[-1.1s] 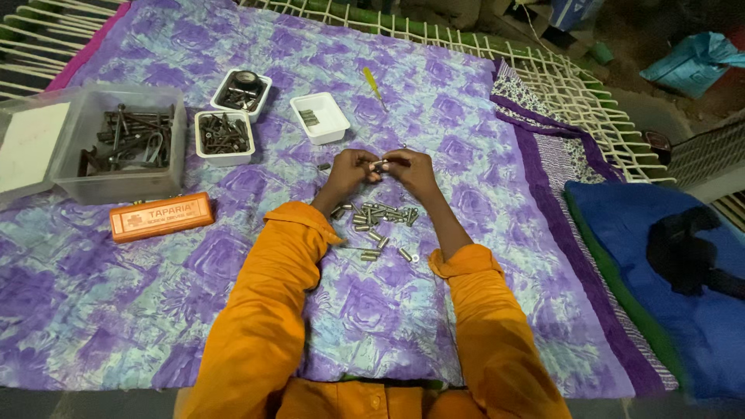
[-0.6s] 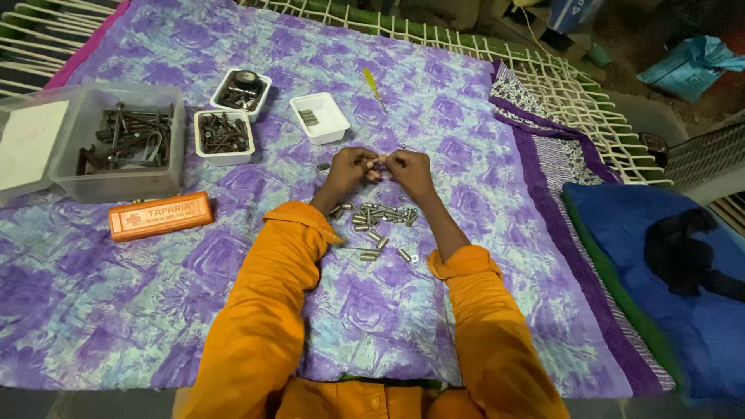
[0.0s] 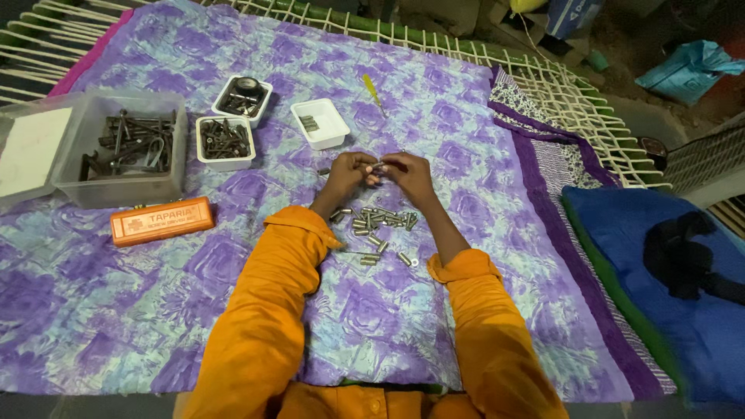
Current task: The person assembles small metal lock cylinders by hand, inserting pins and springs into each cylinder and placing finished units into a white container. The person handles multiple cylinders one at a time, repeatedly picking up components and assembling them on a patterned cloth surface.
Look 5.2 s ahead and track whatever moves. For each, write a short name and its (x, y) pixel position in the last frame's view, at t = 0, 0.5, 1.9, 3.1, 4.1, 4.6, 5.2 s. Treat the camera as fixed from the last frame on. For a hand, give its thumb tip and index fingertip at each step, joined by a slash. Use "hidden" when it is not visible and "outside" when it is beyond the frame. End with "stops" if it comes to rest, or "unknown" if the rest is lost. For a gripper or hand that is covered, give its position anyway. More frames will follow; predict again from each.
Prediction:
right hand: (383, 168)/(383, 157) (383, 167)/(384, 165) (383, 166)/(383, 163) (383, 170)/(383, 164) (388, 155)/(390, 174) (385, 158)/(379, 160) (388, 154)/(389, 171)

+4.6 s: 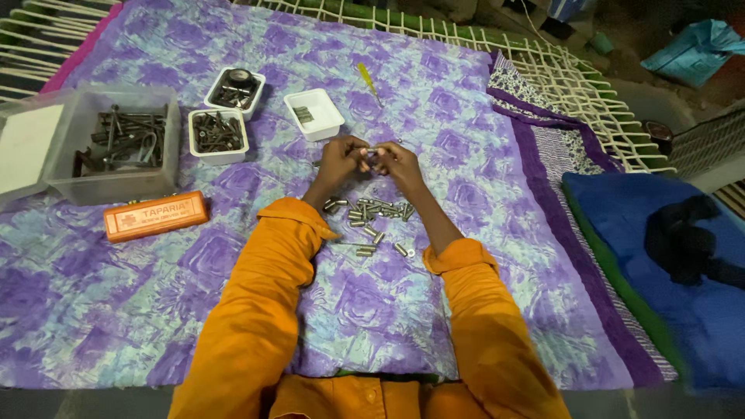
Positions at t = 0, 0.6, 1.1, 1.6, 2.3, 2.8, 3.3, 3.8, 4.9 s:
small metal cylinder: (372, 156) (379, 157) (357, 130) (312, 117) stops
thin metal pin: hidden hidden hidden (296, 107) (296, 104) (298, 110) (329, 130) hidden (379, 178)
left hand: (364, 151)/(368, 151) (367, 166)/(372, 151) (344, 136)/(350, 121) (290, 97)/(291, 93) (285, 97)/(287, 93) (294, 104)/(295, 101) (334, 131)/(333, 125) (392, 208)/(392, 198) (375, 173)/(380, 166)
right hand: (381, 150)/(375, 152) (384, 147)/(386, 163) (355, 130)/(356, 125) (319, 105)/(315, 102) (313, 104)/(315, 104) (345, 73)/(349, 75) (408, 183)/(411, 179) stops

